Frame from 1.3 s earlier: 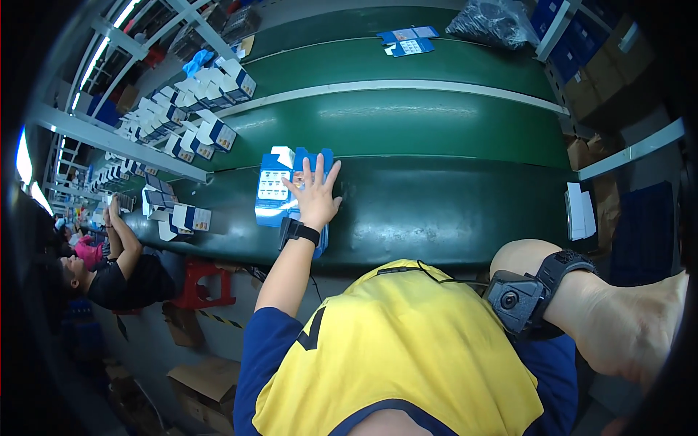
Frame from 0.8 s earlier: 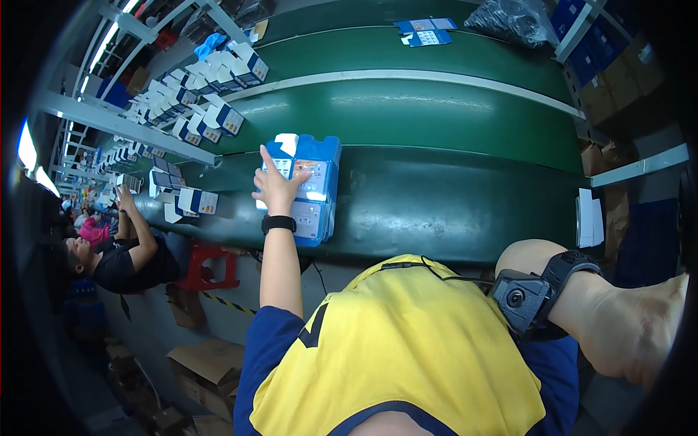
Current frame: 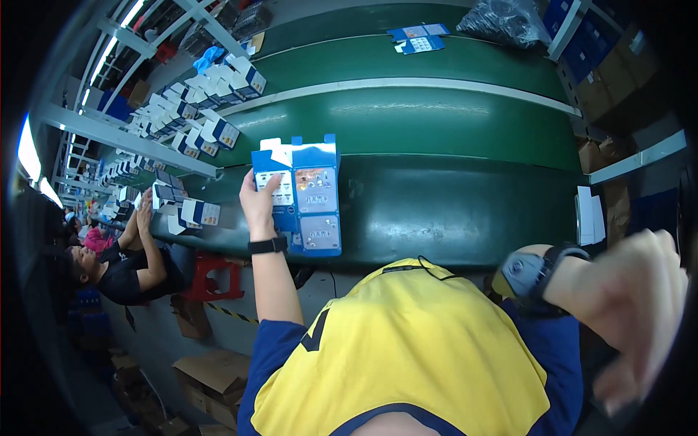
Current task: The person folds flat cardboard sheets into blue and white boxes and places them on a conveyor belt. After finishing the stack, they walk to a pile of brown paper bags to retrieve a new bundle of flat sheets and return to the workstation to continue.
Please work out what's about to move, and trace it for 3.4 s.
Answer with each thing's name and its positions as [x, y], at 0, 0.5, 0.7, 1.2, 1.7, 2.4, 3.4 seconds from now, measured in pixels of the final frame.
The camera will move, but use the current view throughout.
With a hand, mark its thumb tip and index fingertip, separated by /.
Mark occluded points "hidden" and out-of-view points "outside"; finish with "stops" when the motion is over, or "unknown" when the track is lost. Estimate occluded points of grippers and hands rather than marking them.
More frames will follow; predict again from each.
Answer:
blue and white cardboard box blank: [299, 196] [376, 179] [390, 188] [408, 186] [435, 238] [475, 242] [467, 228]
stack of white paper cards: [585, 216] [585, 216] [585, 216] [585, 216] [583, 212] [585, 205] [574, 205]
left hand: [284, 177]/[258, 164] [353, 156]/[347, 138] [374, 170]/[373, 147] [404, 213]/[399, 181] [422, 262]/[422, 214] [467, 263]/[468, 213] [460, 255]/[459, 211]
right hand: [631, 336]/[617, 344] [402, 229]/[398, 199] [400, 232]/[426, 171] [446, 220]/[463, 164] [569, 222]/[596, 214] [567, 223]/[588, 205] [546, 218]/[572, 196]

